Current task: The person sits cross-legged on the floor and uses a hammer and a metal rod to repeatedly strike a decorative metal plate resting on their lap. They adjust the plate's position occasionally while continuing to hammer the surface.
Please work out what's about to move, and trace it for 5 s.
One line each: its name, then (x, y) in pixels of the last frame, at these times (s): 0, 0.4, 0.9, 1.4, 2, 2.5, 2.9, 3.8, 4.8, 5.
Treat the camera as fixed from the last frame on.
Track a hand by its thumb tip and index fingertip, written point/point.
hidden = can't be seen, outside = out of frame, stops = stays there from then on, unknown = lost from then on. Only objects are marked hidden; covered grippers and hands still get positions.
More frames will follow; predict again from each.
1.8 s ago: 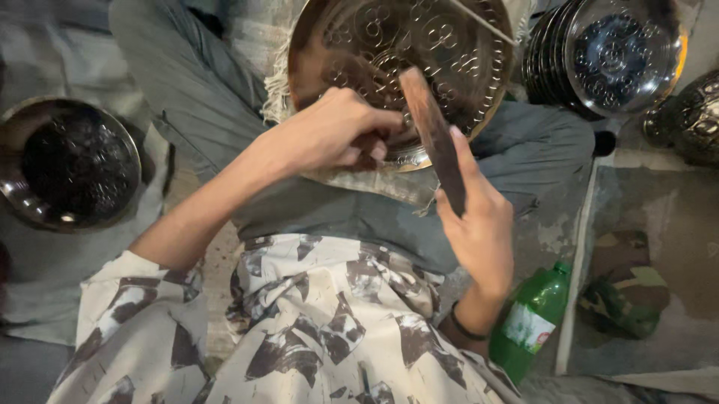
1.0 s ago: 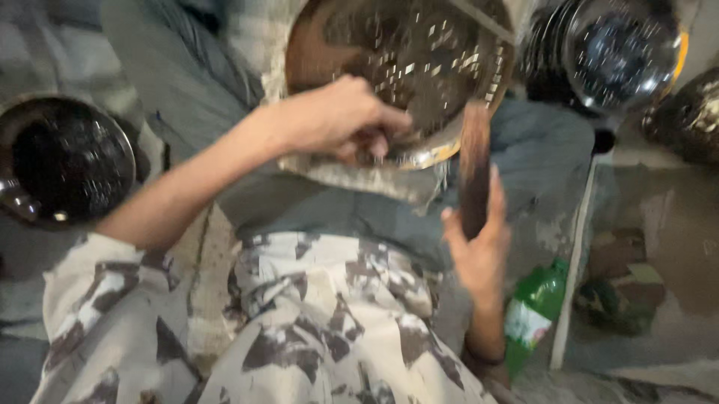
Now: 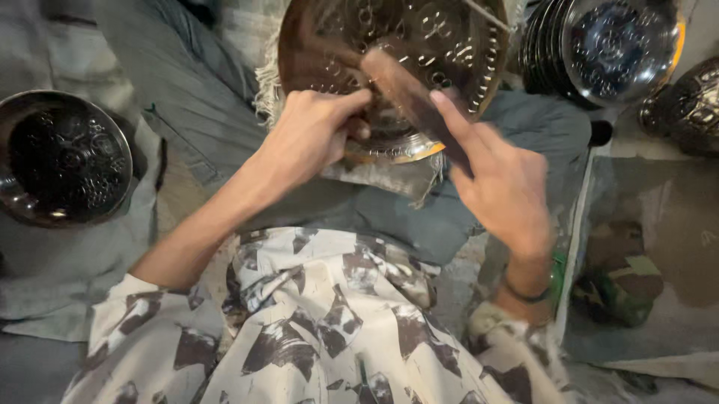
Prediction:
wooden hammer stick with red band: (418, 107) (437, 42) (555, 80) (598, 111) (577, 100) (503, 151) (456, 160) (501, 107) (455, 135) (455, 144)
small metal punch rod: (366, 110) (334, 113) (351, 102) (408, 121) (412, 125) (428, 149) (423, 145) (403, 119) (408, 123) (416, 132)
left hand: (341, 128)/(368, 105) (343, 121)/(335, 104) (353, 121)/(355, 87) (401, 147)/(407, 121) (397, 148)/(404, 124) (384, 161)/(419, 142) (395, 158)/(417, 148) (382, 142)/(400, 119) (383, 148)/(406, 123) (372, 154)/(405, 133)
right hand: (462, 156)/(465, 101) (452, 123)/(419, 49) (467, 127)/(533, 108) (525, 151)/(573, 134) (485, 152)/(526, 116) (470, 184)/(533, 156) (453, 194)/(488, 158) (479, 140)/(497, 82) (479, 168)/(515, 112) (465, 182)/(512, 128)

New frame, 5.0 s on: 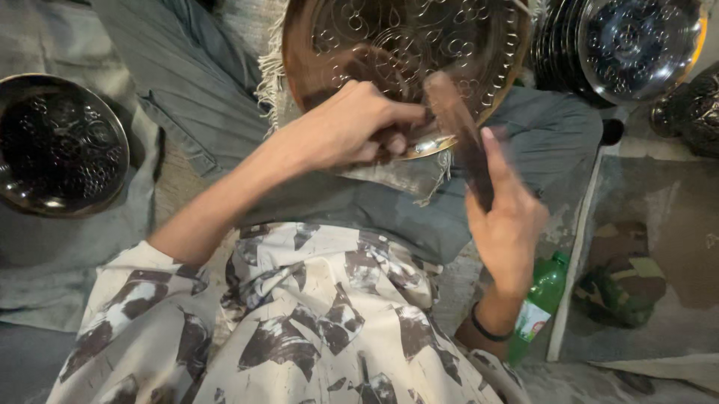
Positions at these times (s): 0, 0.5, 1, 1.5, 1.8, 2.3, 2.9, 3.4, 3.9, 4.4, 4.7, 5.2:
wooden hammer stick with red band: (462, 139) (456, 159) (460, 137) (444, 100) (454, 40) (549, 87) (470, 167) (571, 115) (504, 50) (503, 71) (491, 116) (444, 146)
small metal punch rod: (421, 126) (418, 141) (417, 127) (382, 105) (371, 102) (404, 115) (412, 126) (409, 128) (372, 100) (387, 104) (407, 121) (405, 125)
left hand: (375, 147)/(410, 127) (392, 151)/(411, 135) (377, 139)/(413, 118) (359, 133)/(383, 100) (357, 125)/(368, 105) (375, 138)/(399, 113) (373, 145)/(410, 130) (376, 148)/(404, 121) (357, 127)/(379, 91) (360, 122)/(382, 101) (372, 138)/(406, 116) (375, 145)/(396, 124)
right hand: (470, 179)/(521, 125) (456, 201)/(492, 159) (474, 174)/(541, 147) (496, 129)/(496, 82) (491, 119)/(476, 47) (475, 162)/(493, 114) (455, 198)/(513, 158) (481, 168)/(563, 145) (470, 114)/(472, 50) (470, 107)/(529, 19) (451, 158)/(487, 91) (447, 192)/(486, 140)

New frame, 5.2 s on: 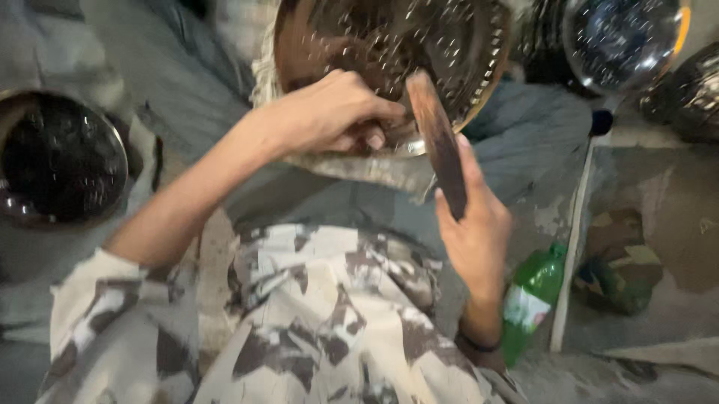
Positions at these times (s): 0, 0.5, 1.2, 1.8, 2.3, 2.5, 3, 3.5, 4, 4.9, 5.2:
wooden hammer stick with red band: (438, 144) (523, 113) (434, 91) (496, 45) (537, 112) (531, 134) (583, 125) (471, 114) (428, 63) (390, 93) (548, 85)
small metal punch rod: (399, 125) (403, 132) (385, 109) (358, 102) (392, 119) (397, 132) (398, 118) (390, 113) (344, 99) (322, 115) (258, 87)
left hand: (370, 145)/(390, 124) (359, 147)/(397, 123) (352, 136)/(380, 104) (338, 125)/(357, 91) (352, 138)/(388, 116) (361, 142)/(386, 129) (360, 133)/(377, 115) (349, 137)/(386, 107) (330, 120)/(343, 95) (332, 118)/(324, 98) (287, 100)/(268, 74)
right hand: (443, 189)/(479, 136) (453, 163)/(531, 121) (452, 135)/(477, 81) (460, 102)/(496, 12) (459, 174)/(501, 126) (462, 187)/(527, 157) (497, 167)/(567, 140) (460, 163)/(487, 108) (461, 102)/(495, 35) (466, 123)/(416, 64) (469, 128)/(512, 112)

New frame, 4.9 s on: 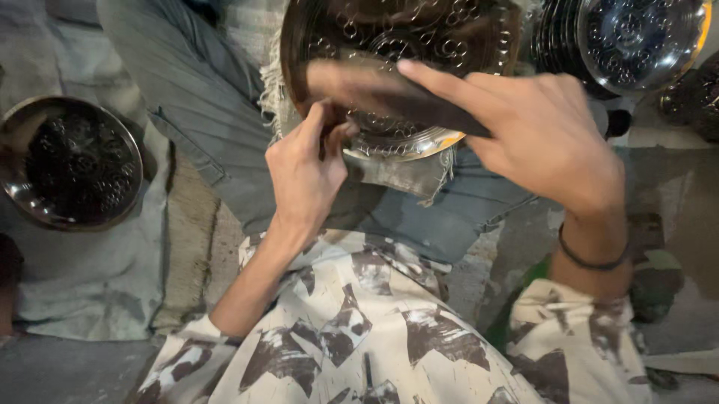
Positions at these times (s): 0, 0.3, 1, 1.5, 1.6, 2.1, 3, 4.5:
wooden hammer stick with red band: (399, 95) (561, 85) (561, 167) (521, 96) (559, 86) (569, 119) (638, 148) (455, 86)
small metal punch rod: (331, 118) (268, 91) (423, 103) (424, 111) (426, 112) (435, 128) (430, 126) (405, 110)
left hand: (341, 121)/(333, 101) (296, 103)/(278, 78) (419, 128)/(425, 98) (416, 134)/(420, 109) (413, 133)/(421, 110) (396, 144)/(430, 122) (401, 142)/(427, 121) (386, 141)/(406, 99)
right hand: (476, 125)/(425, 66) (479, 130)/(524, 114) (499, 150)/(531, 133) (533, 123)/(562, 94) (532, 124)/(555, 94) (510, 151)/(564, 89) (523, 145)/(596, 121) (517, 121)/(490, 56)

